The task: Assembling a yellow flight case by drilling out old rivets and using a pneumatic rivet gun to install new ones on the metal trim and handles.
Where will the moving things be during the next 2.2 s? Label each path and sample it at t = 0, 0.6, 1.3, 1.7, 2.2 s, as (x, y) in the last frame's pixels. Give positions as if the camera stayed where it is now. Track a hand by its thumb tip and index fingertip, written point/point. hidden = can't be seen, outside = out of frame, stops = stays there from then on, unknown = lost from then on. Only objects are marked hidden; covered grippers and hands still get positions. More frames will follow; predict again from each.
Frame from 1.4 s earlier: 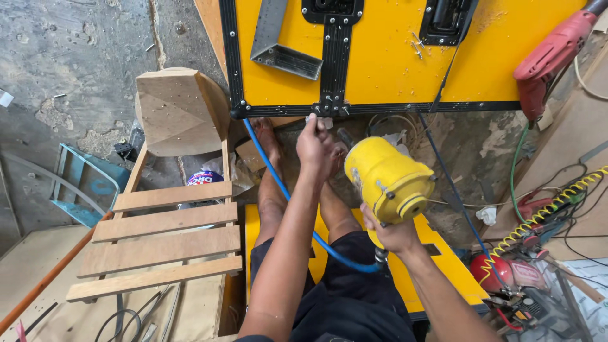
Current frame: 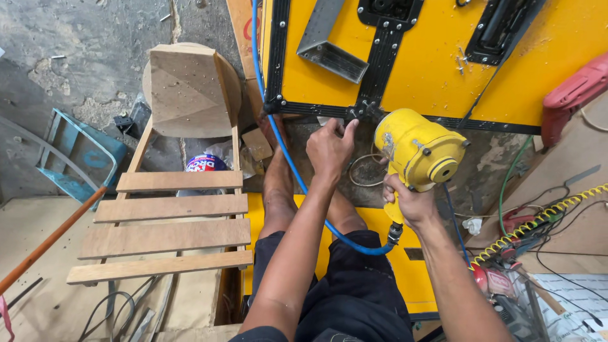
yellow pneumatic rivet gun: (416, 155) (418, 150) (402, 151) (415, 155) (425, 153)
right hand: (382, 174)/(389, 191) (386, 175)/(387, 172) (377, 177)/(380, 184) (384, 178)/(383, 184) (391, 180)/(386, 162)

